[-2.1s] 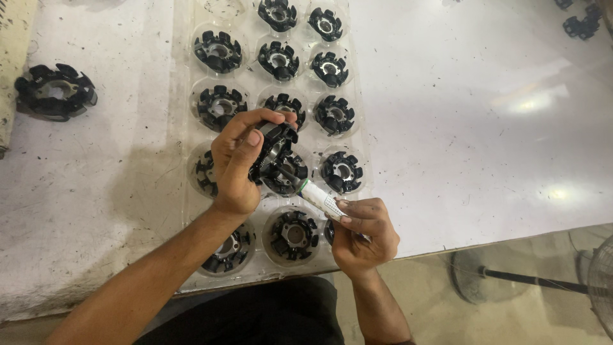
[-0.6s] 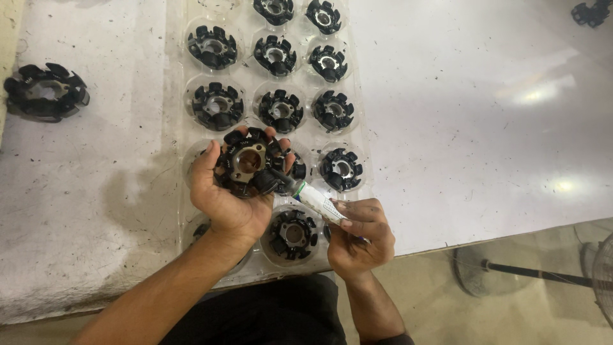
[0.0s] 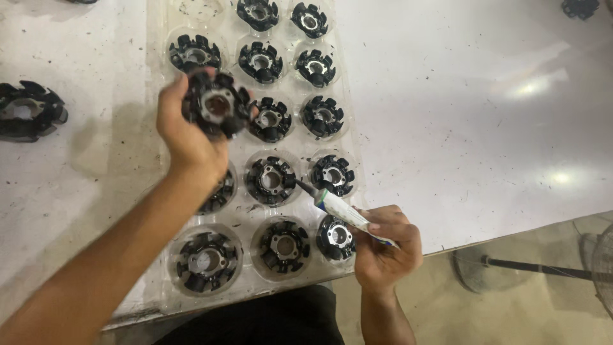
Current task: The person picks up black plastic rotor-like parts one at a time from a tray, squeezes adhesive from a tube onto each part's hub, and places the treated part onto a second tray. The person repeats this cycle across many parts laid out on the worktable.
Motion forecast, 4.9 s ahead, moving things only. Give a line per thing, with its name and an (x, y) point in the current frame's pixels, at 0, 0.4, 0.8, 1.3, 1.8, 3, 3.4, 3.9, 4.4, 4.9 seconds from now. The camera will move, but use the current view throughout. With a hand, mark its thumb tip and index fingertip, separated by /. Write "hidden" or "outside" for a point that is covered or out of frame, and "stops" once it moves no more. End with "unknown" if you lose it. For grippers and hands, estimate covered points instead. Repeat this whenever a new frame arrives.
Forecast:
white and blue adhesive tube: (343, 210) (372, 209) (370, 201) (387, 179) (328, 207) (319, 209) (319, 208) (329, 209) (324, 209) (322, 209)
black rotor with metal hub: (217, 104) (206, 42) outside stops
black rotor with metal hub: (258, 11) (258, 11) (263, 8) (311, 42) (230, 135) (270, 175) (263, 175) (251, 171) stops
right hand: (354, 220)/(376, 226) (377, 219)/(399, 221) (373, 213)/(393, 212) (392, 193)/(405, 186) (339, 219)/(362, 223) (342, 222)/(349, 231) stops

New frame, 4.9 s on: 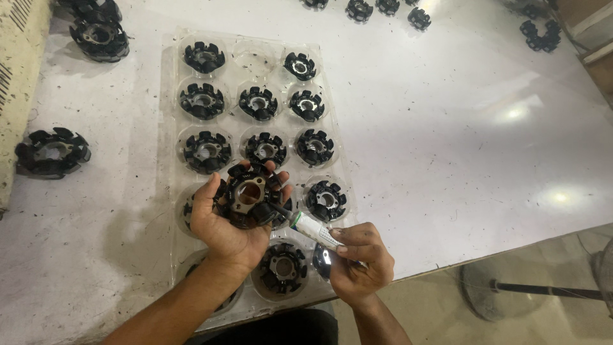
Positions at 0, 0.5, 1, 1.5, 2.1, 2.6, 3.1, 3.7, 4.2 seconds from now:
white and blue adhesive tube: (315, 231) (360, 209) (368, 215) (370, 210) (387, 217) (323, 258) (304, 293) stops
black rotor with metal hub: (250, 195) (239, 93) (260, 65) (254, 62) stops
black rotor with metal hub: (300, 66) (300, 66) (300, 66) (309, 69) (312, 203) (265, 247) (247, 286) (232, 279) (235, 273)
left hand: (213, 175)/(246, 165) (217, 68)/(230, 72) (252, 39)/(248, 41) (318, 74)/(292, 68) (323, 238)/(311, 199) (220, 242)/(257, 194) (222, 269)/(242, 231) (216, 269)/(240, 235) (221, 256)/(248, 229)
right hand: (332, 242)/(344, 250) (364, 218)/(382, 219) (372, 226)/(389, 224) (374, 221)/(390, 221) (389, 229)/(406, 230) (332, 272)/(349, 263) (313, 301)/(338, 314) (316, 303)/(332, 315) (324, 298)/(332, 311)

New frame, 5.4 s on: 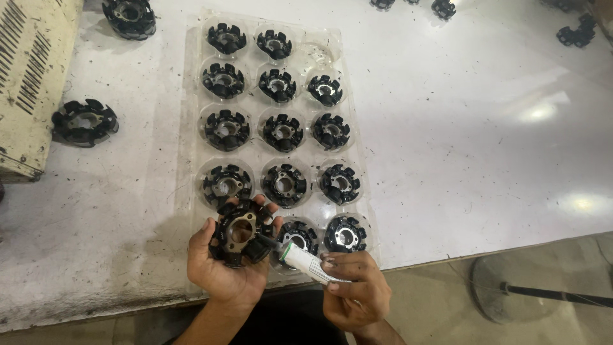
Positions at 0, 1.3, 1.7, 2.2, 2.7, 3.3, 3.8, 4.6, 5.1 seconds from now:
white and blue adhesive tube: (306, 263) (388, 253) (415, 227) (405, 232) (402, 233) (400, 226) (398, 234) (526, 218) (563, 249)
black rotor with metal hub: (241, 232) (243, 205) (283, 139) (302, 52) (314, 61) (468, 74) stops
clear plastic tray of rotors: (279, 132) (279, 132) (279, 132) (279, 132) (279, 132) (279, 132) (315, 137) (451, 142) (451, 138)
left hand: (206, 221)/(240, 200) (216, 185)/(244, 178) (273, 113)/(283, 114) (292, 24)/(291, 30) (307, 51)/(313, 39) (196, 128)/(178, 94) (239, 158)/(221, 120) (411, 151)/(382, 113) (356, 192)/(359, 159)
right hand: (322, 272)/(338, 282) (390, 257)/(407, 267) (417, 234)/(428, 237) (406, 241)/(417, 243) (403, 241)/(414, 243) (402, 235)/(412, 237) (404, 241)/(415, 241) (533, 222)/(544, 227) (569, 261)/(587, 268)

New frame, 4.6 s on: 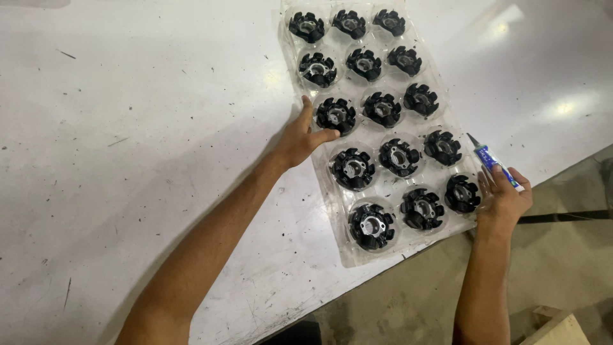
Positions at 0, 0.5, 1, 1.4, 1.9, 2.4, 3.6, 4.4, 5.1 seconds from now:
white and blue adhesive tube: (492, 165) (528, 204) (334, 257) (307, 275) (315, 266) (309, 264) (288, 228) (224, 221) (214, 255)
clear plastic tray of rotors: hidden hidden hidden hidden hidden outside (78, 144) stops
black rotor with metal hub: hidden hidden hidden hidden hidden hidden (57, 206) (61, 208) outside
left hand: (339, 136)/(301, 95) (281, 207)/(277, 166) (206, 243)/(205, 209) (184, 247)/(184, 216) (185, 228)/(184, 202) (185, 218)/(184, 193) (142, 291)/(168, 275) (107, 208)/(81, 206) outside
right hand: (499, 169)/(512, 170) (535, 217)/(556, 221) (342, 268)/(359, 264) (314, 284)/(329, 279) (322, 275)/(337, 269) (317, 275)/(331, 267) (298, 239)/(313, 227) (237, 232)/(251, 218) (224, 263)/(245, 255)

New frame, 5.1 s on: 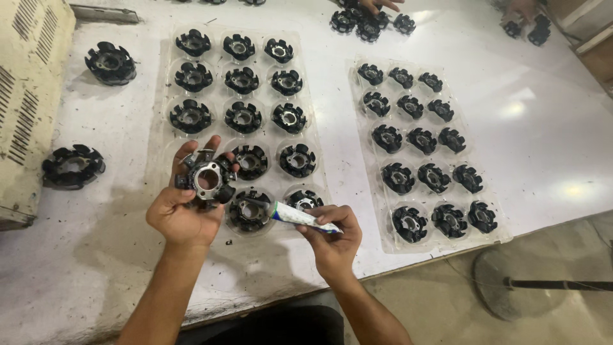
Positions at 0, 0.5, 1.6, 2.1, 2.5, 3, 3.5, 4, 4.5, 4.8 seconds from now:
white and blue adhesive tube: (298, 217) (285, 225) (282, 223) (283, 224) (282, 220) (282, 223) (284, 225) (280, 224) (300, 209) (308, 199)
black rotor with metal hub: (207, 178) (216, 193) (221, 194) (215, 195) (200, 191) (207, 198) (209, 199) (207, 200) (192, 165) (186, 161)
black rotor with metal hub: (176, 218) (176, 218) (176, 218) (176, 218) (176, 218) (176, 218) (176, 218) (176, 218) (176, 218) (196, 209)
left hand: (183, 189)/(196, 145) (204, 187)/(217, 169) (218, 192)/(227, 174) (209, 190)/(221, 175) (168, 188)/(191, 167) (176, 196)/(206, 179) (177, 194)/(209, 181) (171, 196)/(206, 181) (185, 143)/(190, 141) (204, 204)/(187, 203)
right hand: (302, 225)/(322, 220) (295, 234)/(311, 233) (292, 229)/(309, 236) (295, 230)/(308, 238) (295, 229)/(309, 231) (293, 229)/(310, 237) (296, 229)/(313, 235) (292, 228)/(309, 232) (306, 218)/(326, 216) (314, 208)/(333, 206)

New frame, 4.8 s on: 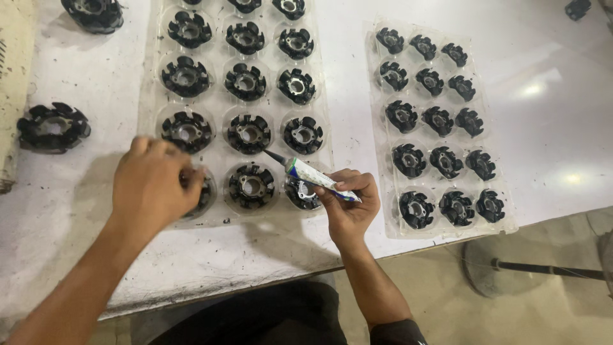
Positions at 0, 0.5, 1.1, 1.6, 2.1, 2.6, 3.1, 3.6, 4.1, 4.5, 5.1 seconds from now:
white and blue adhesive tube: (314, 177) (316, 163) (279, 189) (277, 199) (278, 200) (277, 201) (275, 201) (283, 198) (274, 207) (274, 207) (290, 201)
black rotor with metal hub: (190, 191) (193, 176) hidden hidden hidden hidden hidden hidden hidden hidden (143, 210)
left hand: (201, 175)/(182, 173) (208, 196)/(195, 176) (182, 140)/(211, 122) (198, 163)/(213, 142) (203, 166)/(220, 146) (188, 162)/(206, 144) (160, 163)/(187, 140) (146, 176)/(175, 150) (152, 182)/(184, 160) (154, 180)/(186, 160) (141, 165)/(168, 152)
right hand: (320, 187)/(341, 187) (320, 172)/(336, 169) (290, 200)/(308, 200) (288, 208)/(306, 210) (290, 206)/(308, 215) (289, 206)/(307, 215) (289, 206)/(307, 213) (295, 206)/(311, 210) (287, 213)/(305, 221) (285, 213)/(305, 222) (299, 207)/(318, 211)

